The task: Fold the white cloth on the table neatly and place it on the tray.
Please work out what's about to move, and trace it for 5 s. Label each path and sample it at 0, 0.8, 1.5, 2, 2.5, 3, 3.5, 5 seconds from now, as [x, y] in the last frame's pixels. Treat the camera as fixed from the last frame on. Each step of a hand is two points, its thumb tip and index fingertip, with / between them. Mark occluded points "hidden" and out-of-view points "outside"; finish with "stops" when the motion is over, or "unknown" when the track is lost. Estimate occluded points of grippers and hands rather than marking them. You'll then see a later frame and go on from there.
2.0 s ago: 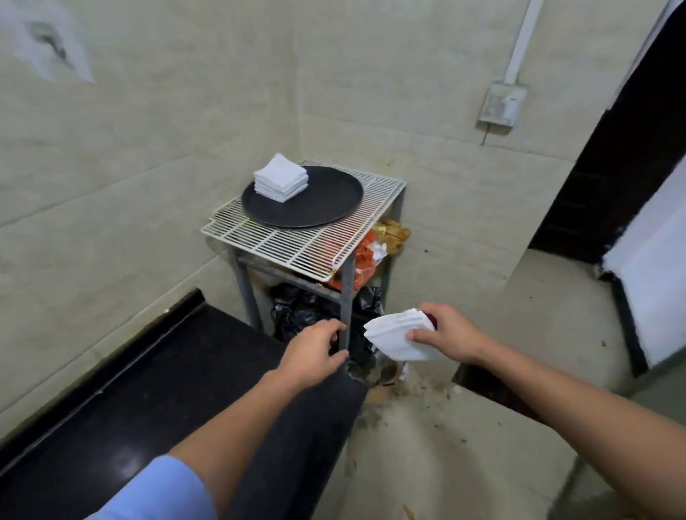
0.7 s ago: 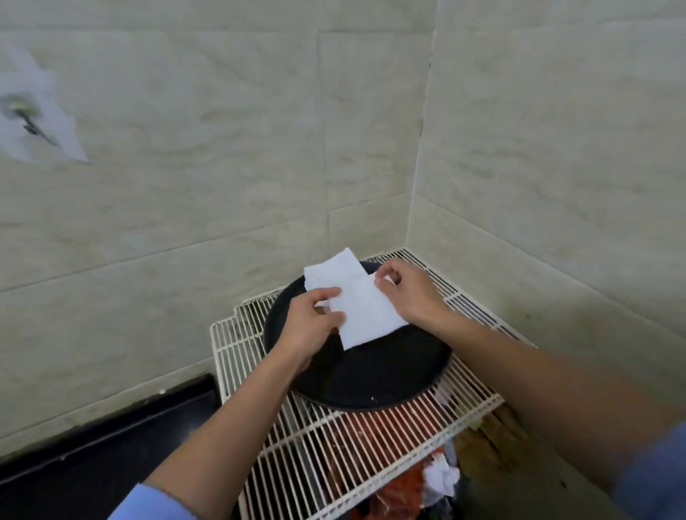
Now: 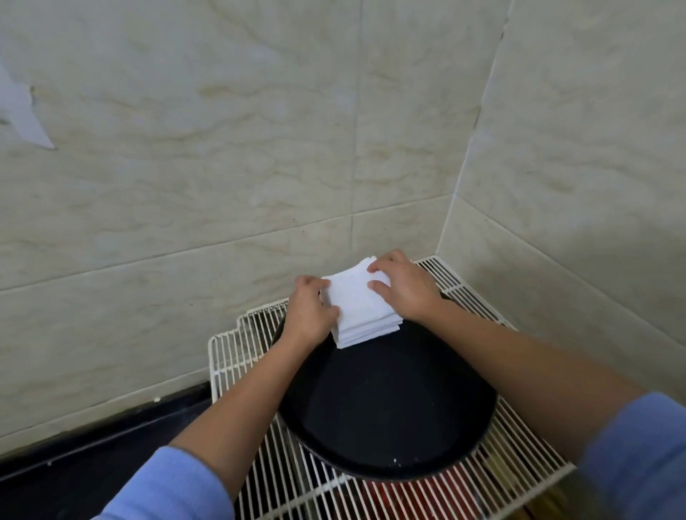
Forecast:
white cloth: [359, 295] [385, 366] hidden hidden hidden hidden hidden hidden
left hand: [334, 310]/[328, 285] outside unknown
right hand: [372, 280]/[370, 269] outside unknown

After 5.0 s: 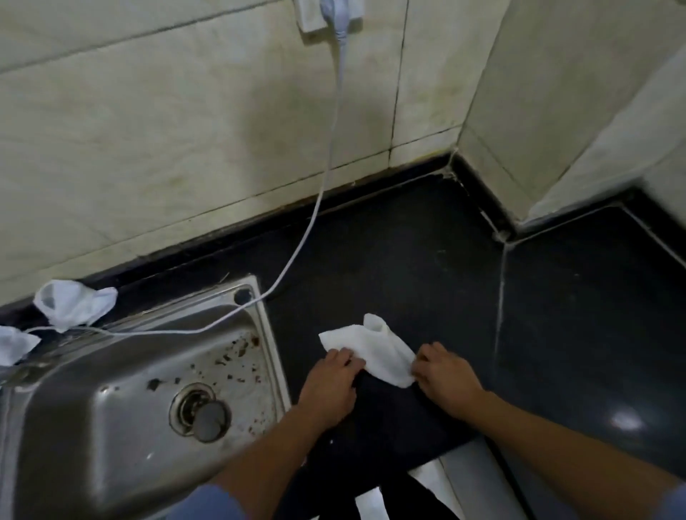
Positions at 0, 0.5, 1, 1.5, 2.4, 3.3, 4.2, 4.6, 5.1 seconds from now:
white cloth: [373, 350] [419, 344] [397, 340] [369, 341] [378, 352] [379, 372] [377, 370] [400, 357] [367, 364]
left hand: [352, 385]/[363, 358] [377, 346]/[378, 351] [368, 351]/[354, 328] [315, 321]/[310, 318] [369, 410]/[365, 397] [328, 367]/[318, 380] [325, 426]/[326, 402] [335, 384]/[336, 359] [295, 405]/[296, 385]
right hand: [423, 386]/[418, 380] [442, 298]/[435, 295] [426, 312]/[422, 296] [429, 387]/[422, 381] [425, 400]/[427, 399] [412, 325]/[414, 322] [427, 344]/[435, 329] [441, 335]/[448, 341] [351, 367]/[361, 351]

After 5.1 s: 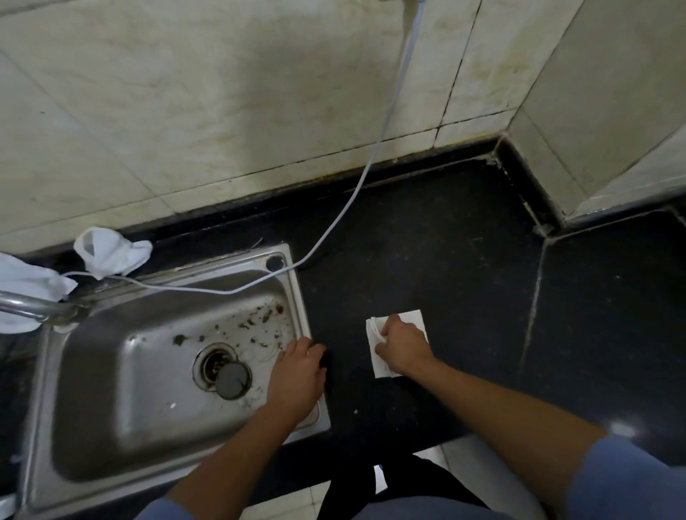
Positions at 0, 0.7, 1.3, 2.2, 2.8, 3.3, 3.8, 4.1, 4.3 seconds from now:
white cloth: [394, 342] [397, 342] [399, 351] outside hidden hidden hidden hidden hidden
left hand: [322, 373]/[323, 354] [375, 364]/[374, 327] [312, 417]/[309, 396] [471, 476]/[476, 457] outside unknown
right hand: [379, 343]/[389, 329] [418, 366]/[414, 330] [382, 335]/[384, 322] outside unknown

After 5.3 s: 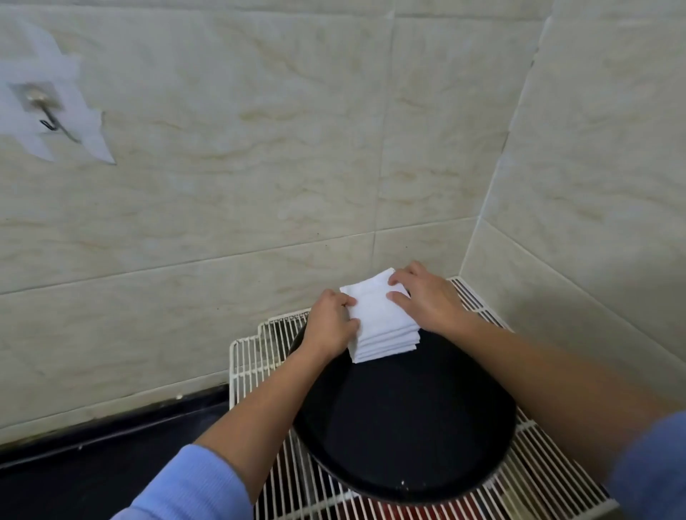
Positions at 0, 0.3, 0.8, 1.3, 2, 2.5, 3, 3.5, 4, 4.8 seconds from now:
white cloth: [378, 306] [387, 320] [361, 416] hidden hidden hidden hidden hidden hidden hidden
left hand: [354, 320]/[352, 302] [315, 338]/[313, 324] outside unknown
right hand: [390, 290]/[391, 281] [386, 289]/[386, 278] outside unknown

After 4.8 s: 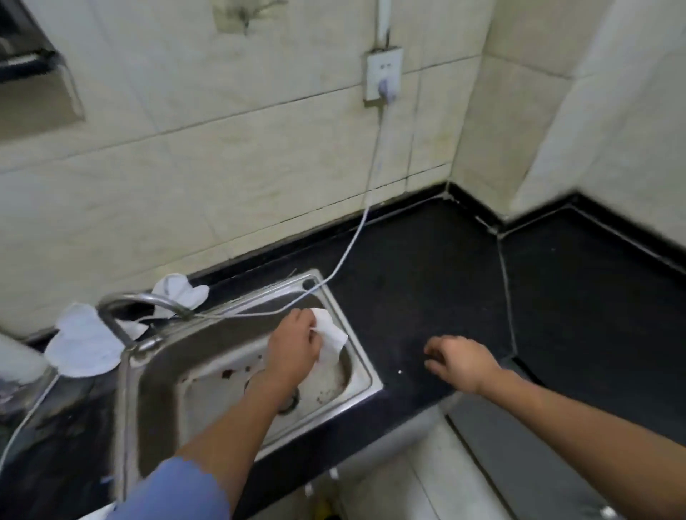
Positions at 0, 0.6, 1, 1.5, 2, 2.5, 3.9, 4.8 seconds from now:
white cloth: [325, 333] [455, 291] [435, 307] [442, 301] [470, 319] [462, 301] [447, 299] [433, 300]
left hand: [313, 333]/[312, 329] [444, 283]/[445, 281] [414, 315]/[419, 303] [418, 299]/[423, 299] [458, 317]/[451, 311] [427, 258]/[426, 254] [424, 320]/[428, 314] [395, 296]/[398, 304]
right hand: [425, 361]/[424, 350] [527, 327]/[528, 325] [482, 309]/[473, 298] [472, 276]/[478, 281] [503, 299]/[509, 305] [500, 275]/[504, 280] [509, 301]/[500, 300] [458, 264]/[461, 269]

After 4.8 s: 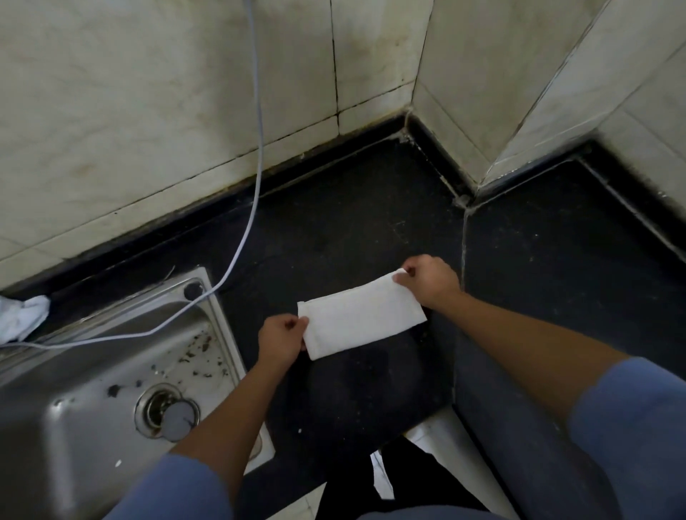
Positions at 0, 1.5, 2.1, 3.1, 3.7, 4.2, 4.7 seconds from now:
white cloth: [360, 315] [345, 315] [338, 318] [357, 316] [524, 427] outside hidden
left hand: [304, 319]/[306, 333] [283, 370]/[281, 355] [317, 336]/[319, 312] [278, 385]/[275, 375] [364, 362]/[368, 350] outside outside
right hand: [396, 273]/[401, 276] [344, 307]/[351, 293] [358, 327]/[352, 307] [346, 305]/[348, 299] [530, 396]/[546, 396] outside unknown

